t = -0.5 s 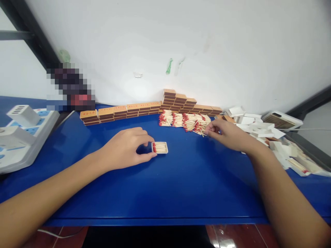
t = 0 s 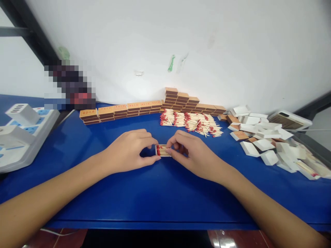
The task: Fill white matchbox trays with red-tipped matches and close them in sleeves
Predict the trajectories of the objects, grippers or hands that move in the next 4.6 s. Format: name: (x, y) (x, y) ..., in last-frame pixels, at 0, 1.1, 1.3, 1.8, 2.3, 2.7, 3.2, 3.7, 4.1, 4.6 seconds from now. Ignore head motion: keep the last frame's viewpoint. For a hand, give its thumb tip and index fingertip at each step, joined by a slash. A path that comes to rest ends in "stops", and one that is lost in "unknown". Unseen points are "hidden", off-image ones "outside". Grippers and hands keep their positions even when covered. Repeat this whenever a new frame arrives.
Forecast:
small bunch of red-tipped matches: hidden hidden hidden (204, 134) (205, 135) (205, 135) (196, 138) (194, 140) (194, 138) (190, 139)
right hand: (169, 149)/(169, 152) (193, 131)/(194, 135) (207, 128)/(212, 133) (207, 134)/(211, 138) (208, 136)/(212, 139) (207, 137)/(213, 140) (200, 138)/(205, 142) (196, 140)/(201, 143) (194, 139)/(199, 142) (191, 139)/(196, 143)

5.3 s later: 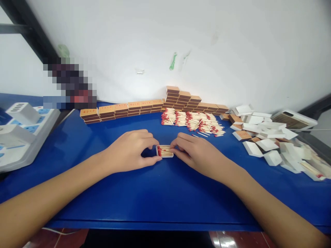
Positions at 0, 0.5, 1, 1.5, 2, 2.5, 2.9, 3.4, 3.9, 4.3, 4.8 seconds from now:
white matchbox tray filled with matches: (165, 152) (164, 152) (165, 152) (165, 152) (164, 152) (163, 152) (163, 152) (162, 152) (161, 149) (158, 146) (156, 142)
left hand: (159, 156)/(158, 151) (158, 156)/(158, 150) (158, 157)/(157, 150) (159, 157)/(158, 151) (158, 156)/(158, 151) (157, 156)/(157, 150) (157, 156)/(157, 149) (156, 155)/(156, 150) (155, 154)/(155, 148) (153, 151)/(153, 145) (150, 147)/(150, 141)
right hand: (174, 149)/(172, 151) (173, 148)/(169, 148) (173, 149)/(171, 150) (170, 149)/(168, 150) (170, 153)/(163, 154) (170, 153)/(163, 152) (170, 153)/(163, 152) (171, 152)/(163, 152) (180, 134)/(175, 134) (172, 84)/(184, 90) (173, 83)/(178, 86)

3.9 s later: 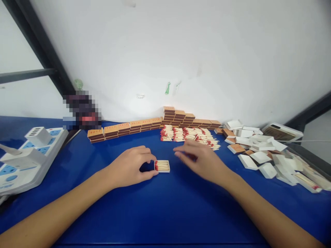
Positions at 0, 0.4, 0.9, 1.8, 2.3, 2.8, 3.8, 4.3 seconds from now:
white matchbox tray filled with matches: (162, 166) (160, 163) (157, 159) (160, 149) (162, 151) (163, 152) hidden hidden
orange and brown matchbox sleeve: (169, 108) (168, 108) (168, 109) (173, 147) (175, 147) (174, 149) (148, 145) hidden
left hand: (157, 172)/(157, 165) (155, 169)/(155, 163) (152, 164)/(152, 159) (155, 156)/(155, 148) (159, 161)/(158, 149) (160, 161)/(167, 153) (144, 148)/(145, 133) unknown
right hand: (179, 151)/(174, 151) (169, 106)/(180, 110) (170, 105)/(175, 107) (174, 140)/(177, 146) (175, 141)/(171, 140) (173, 142)/(171, 145) (172, 148)/(162, 143) (172, 148)/(164, 146)

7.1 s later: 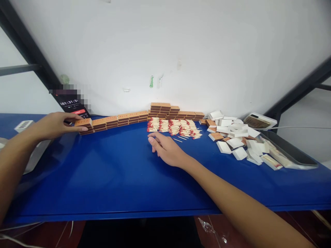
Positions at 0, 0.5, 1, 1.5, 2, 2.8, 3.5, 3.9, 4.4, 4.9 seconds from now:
white matchbox tray: hidden hidden hidden (223, 128) (188, 131) (150, 152) (148, 150) stops
left hand: (90, 129)/(80, 119) (86, 110)/(74, 97) (137, 136)/(136, 137) (141, 148)/(142, 149) (145, 153)/(146, 150) stops
right hand: (149, 138)/(147, 140) (148, 139)/(146, 140) (186, 109)/(185, 113) (221, 126)/(225, 127) (185, 133)/(186, 136) (176, 141)/(180, 142) (179, 137)/(185, 139) (176, 138)/(185, 140) (181, 139)/(188, 142) (176, 137)/(181, 141)

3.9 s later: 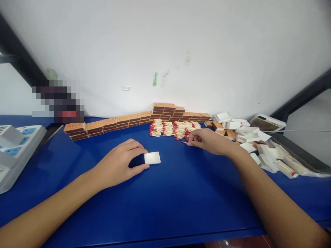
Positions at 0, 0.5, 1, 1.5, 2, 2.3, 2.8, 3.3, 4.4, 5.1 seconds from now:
small bunch of red-tipped matches: (186, 143) (185, 143) (182, 143) (155, 163) (154, 166) stops
small bunch of red-tipped matches: hidden hidden hidden hidden (193, 140) (192, 141) (188, 143) (188, 144) (183, 147) (186, 151)
right hand: (183, 143)/(193, 145) (188, 144)/(195, 147) (183, 142)/(188, 146) (161, 162)/(162, 163) (196, 140)/(196, 143) (194, 141)/(195, 144) (185, 143)/(190, 146) (189, 143)/(192, 145) (183, 145)/(186, 146) (186, 150)/(190, 150)

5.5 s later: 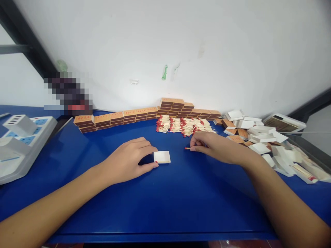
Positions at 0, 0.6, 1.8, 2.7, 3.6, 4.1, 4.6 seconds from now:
small bunch of red-tipped matches: (189, 148) (164, 160) (162, 161) (162, 161) (162, 161) hidden hidden
small bunch of red-tipped matches: hidden hidden (201, 137) (201, 137) (199, 137) (166, 155) (163, 159)
right hand: (189, 147)/(194, 151) (168, 158)/(168, 160) (204, 137)/(204, 139) (203, 137)/(203, 140) (201, 138)/(202, 141) (171, 154)/(171, 157) (167, 157)/(167, 159)

